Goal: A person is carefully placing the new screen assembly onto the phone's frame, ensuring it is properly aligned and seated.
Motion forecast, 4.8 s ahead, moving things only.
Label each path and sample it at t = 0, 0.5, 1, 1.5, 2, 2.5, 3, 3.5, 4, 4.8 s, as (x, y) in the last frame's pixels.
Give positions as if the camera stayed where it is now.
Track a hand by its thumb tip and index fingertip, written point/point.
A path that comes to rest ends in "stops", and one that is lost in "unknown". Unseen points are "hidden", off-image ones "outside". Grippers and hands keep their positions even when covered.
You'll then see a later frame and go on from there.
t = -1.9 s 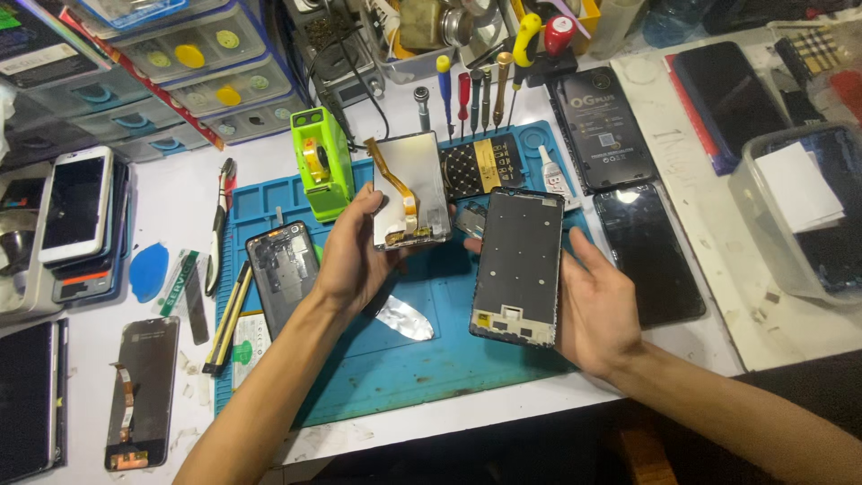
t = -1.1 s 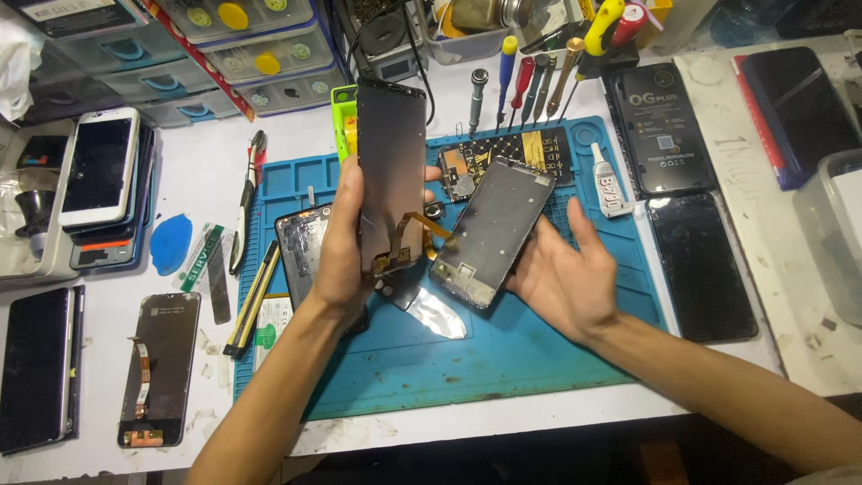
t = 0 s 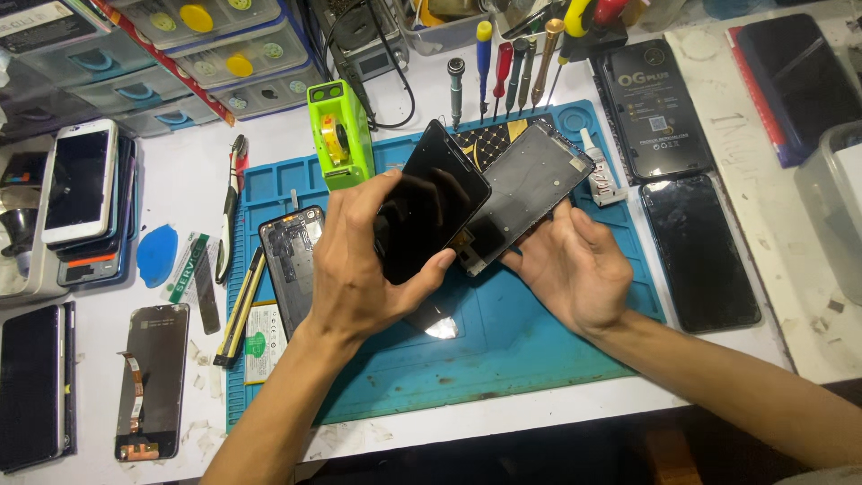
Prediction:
black screen assembly with orange flex cable: (423, 202) (418, 195) (412, 191) (434, 205) (443, 219) (438, 214) (453, 224) (439, 216) (456, 233) (446, 236)
dark gray phone frame: (519, 197) (507, 209) (505, 214) (517, 205) (523, 199) (530, 193) (527, 194) (512, 211) (490, 224) (497, 218)
left hand: (450, 247)/(391, 170) (444, 234)/(387, 171) (438, 223)/(379, 164) (454, 240)/(403, 176) (464, 252)/(420, 181) (456, 244)/(412, 175) (469, 258)/(428, 189) (459, 252)/(407, 175) (483, 270)/(418, 186) (472, 276)/(428, 203)
right hand: (575, 212)/(521, 164) (553, 230)/(502, 191) (552, 231)/(500, 181) (557, 229)/(506, 180) (563, 229)/(510, 176) (572, 225)/(529, 165) (555, 253)/(516, 176) (555, 252)/(497, 196) (539, 290)/(480, 204) (508, 311)/(482, 209)

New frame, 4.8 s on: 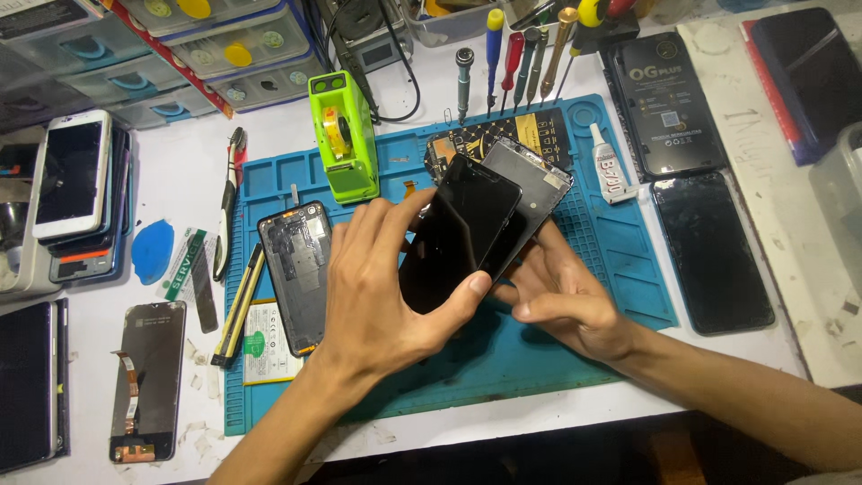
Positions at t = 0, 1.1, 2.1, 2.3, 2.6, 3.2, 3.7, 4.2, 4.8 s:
black screen assembly with orange flex cable: (455, 234) (468, 240) (474, 243) (475, 244) (479, 244) (480, 246) (482, 247) (483, 246) (482, 291)
dark gray phone frame: (508, 216) (490, 236) (484, 245) (485, 246) (486, 247) (486, 247) (488, 248) hidden hidden
left hand: (483, 276)/(437, 200) (495, 285)/(434, 200) (502, 288)/(435, 205) (504, 290)/(435, 203) (506, 292)/(440, 206) (510, 295)/(445, 207) (508, 294)/(443, 205) (517, 303)/(448, 199) (457, 240)/(461, 239)
right hand: (519, 313)/(492, 206) (497, 328)/(480, 227) (488, 343)/(477, 251) (488, 347)/(476, 253) (488, 344)/(477, 246) (488, 343)/(479, 239) (487, 346)/(472, 247) (529, 322)/(485, 250) (510, 270)/(471, 241)

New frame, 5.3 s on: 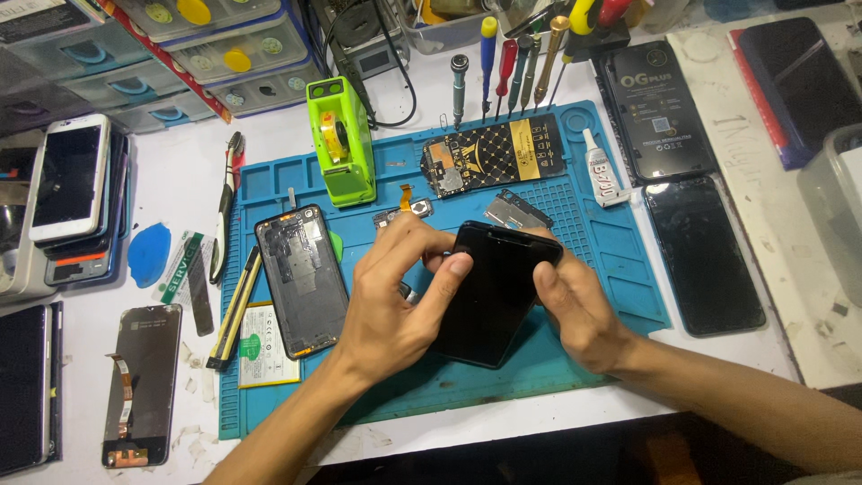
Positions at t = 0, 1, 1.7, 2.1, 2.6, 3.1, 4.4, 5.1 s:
black screen assembly with orange flex cable: (490, 294) (483, 312) (483, 309) (516, 262) (479, 229) (508, 195) (526, 163) (528, 167)
dark gray phone frame: (492, 291) (484, 308) (484, 305) hidden hidden hidden hidden hidden
left hand: (462, 253)/(463, 250) (466, 267)/(460, 279) (463, 264)/(461, 276) (478, 267)/(469, 272) (444, 237)/(443, 246) (465, 250)/(460, 264) (473, 260)/(462, 271) (465, 251)/(465, 283)
right hand: (531, 264)/(485, 244) (525, 283)/(486, 274) (524, 273)/(488, 270) (569, 219)/(534, 236) (512, 251)/(506, 220) (515, 225)/(517, 218) (497, 261)/(502, 240) (493, 267)/(499, 245)

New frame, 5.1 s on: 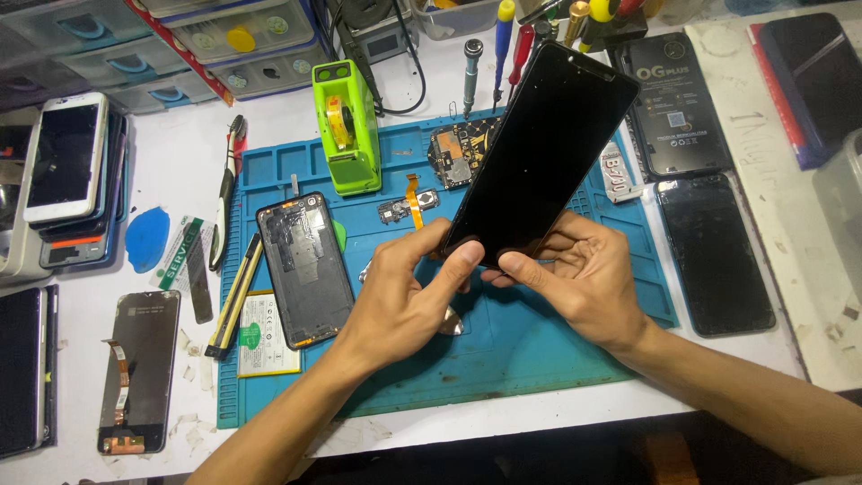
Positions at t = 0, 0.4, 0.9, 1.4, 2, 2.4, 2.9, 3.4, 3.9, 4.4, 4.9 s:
black screen assembly with orange flex cable: (541, 159) (524, 179) (528, 216) (492, 263) (476, 288) (474, 292) (477, 294) (477, 298) (480, 299) (491, 290) (491, 308)
left hand: (473, 245)/(472, 277) (468, 238)/(463, 255) (483, 264)/(461, 286) (487, 258)/(469, 265) (477, 255)/(454, 208) (483, 263)/(462, 221) (432, 237)/(456, 231) (441, 223)/(458, 236) (378, 194)/(427, 218) (475, 245)/(471, 245) (445, 217)/(438, 261)
right hand: (501, 261)/(507, 239) (489, 276)/(493, 252) (540, 216)/(544, 193) (501, 257)/(504, 231) (488, 274)/(484, 256) (484, 280)/(480, 262) (480, 284)/(476, 267) (481, 285)/(478, 271) (488, 287)/(483, 275) (495, 280)/(486, 277) (488, 293)/(480, 290)

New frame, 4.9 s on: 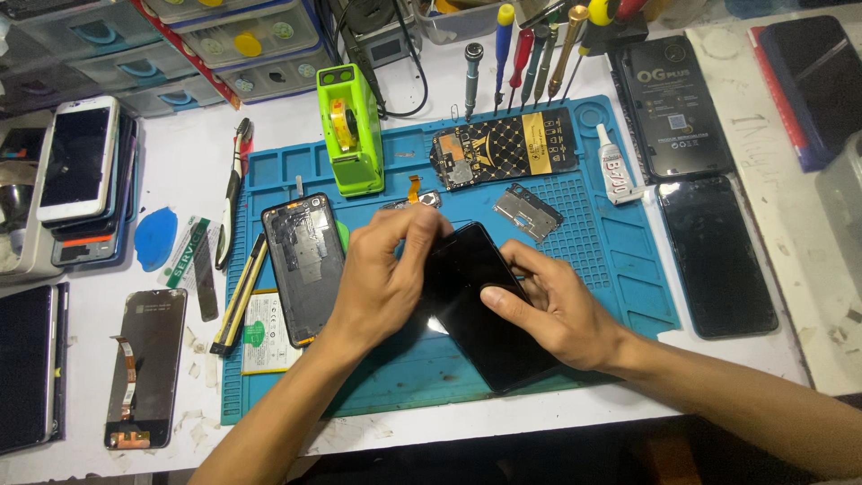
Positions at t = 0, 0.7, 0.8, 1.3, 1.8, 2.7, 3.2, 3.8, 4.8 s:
black screen assembly with orange flex cable: (490, 307) (490, 303) (485, 305) (486, 310) (488, 294) (483, 301) (481, 314) (482, 303) (495, 281)
left hand: (445, 217)/(437, 260) (443, 219)/(441, 231) (406, 197)/(428, 241) (450, 234)/(463, 249) (457, 242)/(461, 232) (449, 232)/(449, 251) (477, 270)/(463, 252) (435, 219)/(463, 236) (454, 268)/(467, 222)
right hand: (487, 293)/(479, 289) (490, 287)/(491, 285) (489, 292)/(498, 294) (484, 296)/(474, 290) (490, 275)/(479, 275) (487, 281)/(468, 282) (486, 295)/(469, 294) (479, 297)/(463, 290) (498, 260)/(481, 251)

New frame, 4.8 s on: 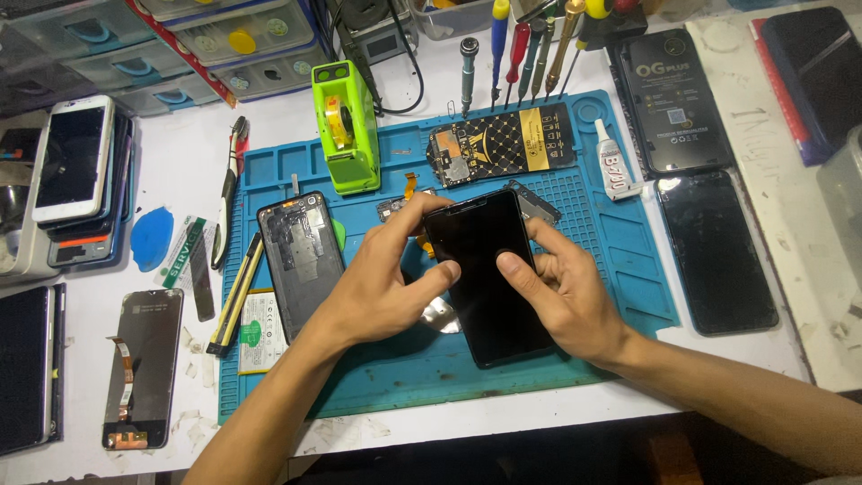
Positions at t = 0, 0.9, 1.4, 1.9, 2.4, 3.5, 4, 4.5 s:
black screen assembly with orange flex cable: (492, 278) (490, 276) (494, 277) (494, 275) (499, 259) (503, 246) (507, 241) (508, 234)
left hand: (450, 265)/(464, 219) (450, 257)/(467, 218) (441, 237)/(466, 211) (430, 221)/(468, 200) (423, 217)/(471, 206) (470, 267)/(479, 205) (481, 337)/(487, 206) (483, 294)/(496, 229)
right hand: (495, 257)/(478, 248) (497, 261)/(483, 257) (501, 260)/(486, 253) (502, 258)/(487, 251) (511, 232)/(491, 224) (491, 249)/(498, 205) (498, 243)/(502, 200) (507, 233)/(507, 197)

